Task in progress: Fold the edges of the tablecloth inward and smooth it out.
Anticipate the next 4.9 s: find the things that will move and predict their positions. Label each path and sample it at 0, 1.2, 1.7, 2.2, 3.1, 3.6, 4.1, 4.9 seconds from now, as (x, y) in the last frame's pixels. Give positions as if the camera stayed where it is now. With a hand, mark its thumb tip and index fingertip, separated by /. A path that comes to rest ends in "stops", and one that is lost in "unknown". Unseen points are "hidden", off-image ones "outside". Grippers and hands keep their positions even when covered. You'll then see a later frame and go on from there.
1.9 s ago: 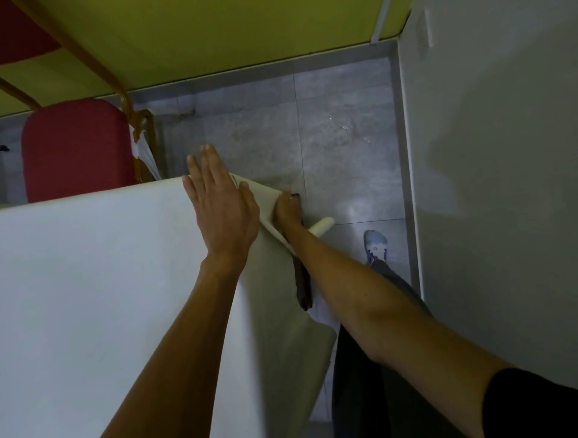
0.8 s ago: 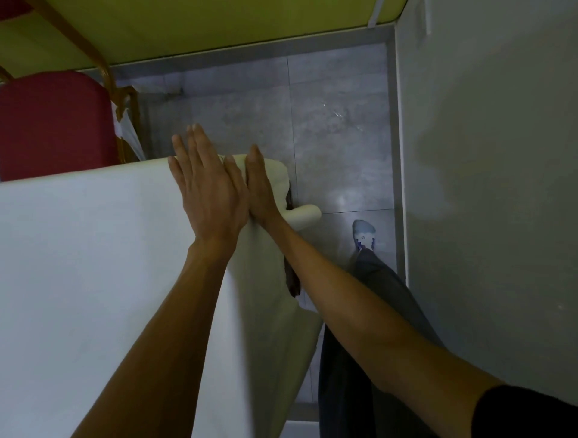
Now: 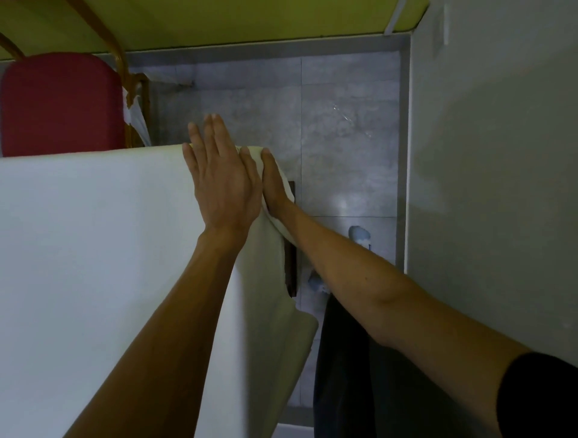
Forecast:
white tablecloth: (117, 280) outside outside outside (78, 342) (114, 326) (112, 333) (126, 361)
left hand: (244, 147)/(214, 120) (252, 376)/(198, 376) outside outside (301, 417)/(304, 412) (331, 357)/(332, 350) (281, 333)/(279, 328) (266, 419)/(261, 418)
right hand: (264, 149)/(253, 157) (199, 293)/(177, 248) outside/(202, 416) outside outside outside outside outside

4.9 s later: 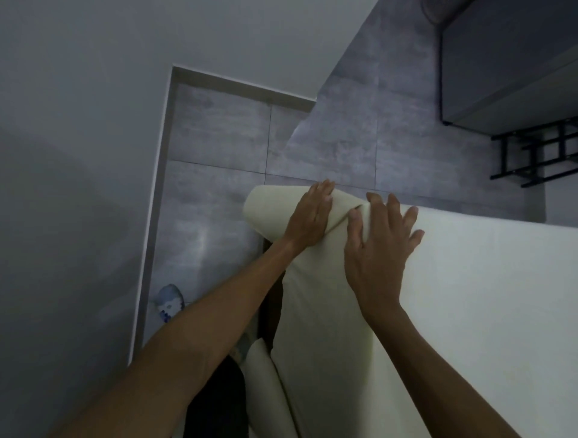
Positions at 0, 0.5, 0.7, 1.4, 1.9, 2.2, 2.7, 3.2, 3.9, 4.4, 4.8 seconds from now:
white tablecloth: (461, 316) (453, 315) (449, 313) (459, 327) (457, 323) (467, 325) (469, 332) (486, 322) (495, 326) (497, 325) outside
left hand: (327, 198)/(328, 185) (360, 174)/(370, 164) (339, 196)/(354, 194) (352, 188)/(369, 179) (317, 201)/(315, 195) (346, 196)/(354, 182) (312, 179)/(319, 191) (337, 195)/(342, 190) (337, 198)/(347, 192) (328, 193)/(332, 191) (379, 208)/(383, 196)
right hand: (356, 213)/(368, 197) (359, 212)/(368, 199) (359, 213)/(369, 199) (358, 213)/(394, 199) (371, 218)/(392, 199) (371, 216)/(392, 199) (371, 218)/(393, 200) (371, 214)/(391, 199) (369, 216)/(391, 200) (370, 217)/(398, 200) (404, 229)/(425, 237)

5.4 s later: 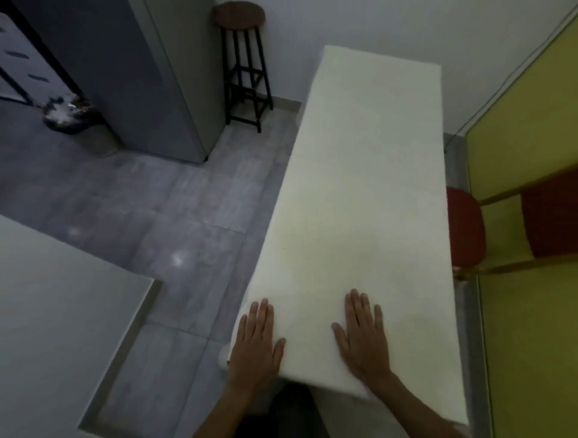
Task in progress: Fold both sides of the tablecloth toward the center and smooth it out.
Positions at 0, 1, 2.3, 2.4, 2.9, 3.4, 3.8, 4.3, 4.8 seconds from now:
white tablecloth: (366, 194) (345, 179) (359, 174) (358, 172) (363, 166) (361, 173) (360, 181) (365, 198) (361, 182)
left hand: (280, 339)/(266, 308) (275, 304)/(284, 291) (297, 216)/(322, 220) (301, 205)/(325, 209) (321, 160)/(341, 161) (337, 173)/(360, 174) (381, 213)/(402, 215) (428, 173)/(446, 167) (418, 187)/(435, 192)
right hand: (337, 325)/(351, 298) (305, 317)/(327, 321) (287, 270)/(311, 301) (293, 251)/(313, 282) (314, 176)/(332, 187) (345, 231)/(366, 248) (402, 240)/(420, 257) (445, 329)/(465, 367) (420, 216)/(435, 235)

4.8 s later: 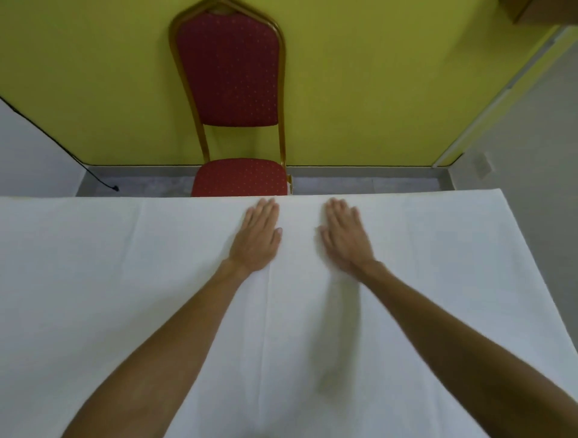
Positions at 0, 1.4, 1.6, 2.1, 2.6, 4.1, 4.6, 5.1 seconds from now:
white tablecloth: (269, 307) (177, 306) (180, 304) (204, 317) (163, 318) (215, 327) (191, 328) (121, 344)
left hand: (278, 229)/(273, 208) (28, 226)/(25, 204) (50, 225)/(46, 203) (161, 301)/(162, 271) (9, 308)/(5, 281) (182, 418)/(178, 373) outside outside/(5, 371)
right hand: (323, 226)/(331, 209) (152, 227)/(177, 201) (153, 226)/(177, 202) (190, 270)/(210, 246) (189, 270)/(210, 247) (195, 333)/(214, 300) (195, 333)/(214, 300) (32, 405)/(67, 361)

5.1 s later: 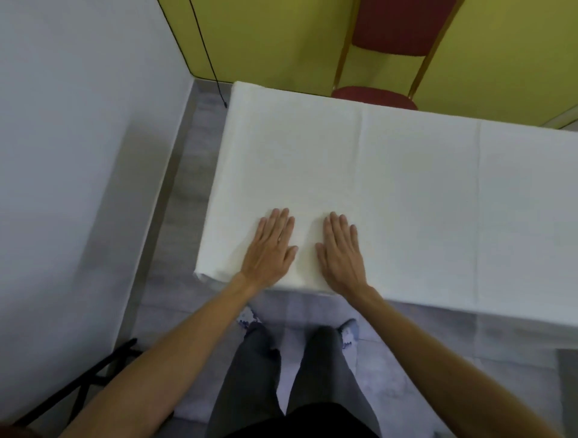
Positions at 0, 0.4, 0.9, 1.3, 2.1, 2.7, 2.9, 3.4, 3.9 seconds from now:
white tablecloth: (406, 208) (368, 206) (318, 206) (305, 203) (299, 206) (286, 206) (287, 203) (289, 201) (296, 196)
left hand: (293, 247)/(288, 219) (218, 270)/(211, 232) (200, 275)/(204, 264) (203, 285)/(198, 281) (189, 287)/(187, 283) (203, 284)/(199, 273) (214, 291)/(204, 281) (231, 293)/(213, 282) (235, 313)/(218, 298)
right hand: (322, 244)/(332, 221) (295, 240)/(317, 220) (193, 279)/(193, 245) (191, 276)/(197, 248) (196, 275)/(198, 248) (191, 275)/(197, 248) (194, 273)/(197, 248) (199, 273)/(197, 248) (200, 272)/(199, 248)

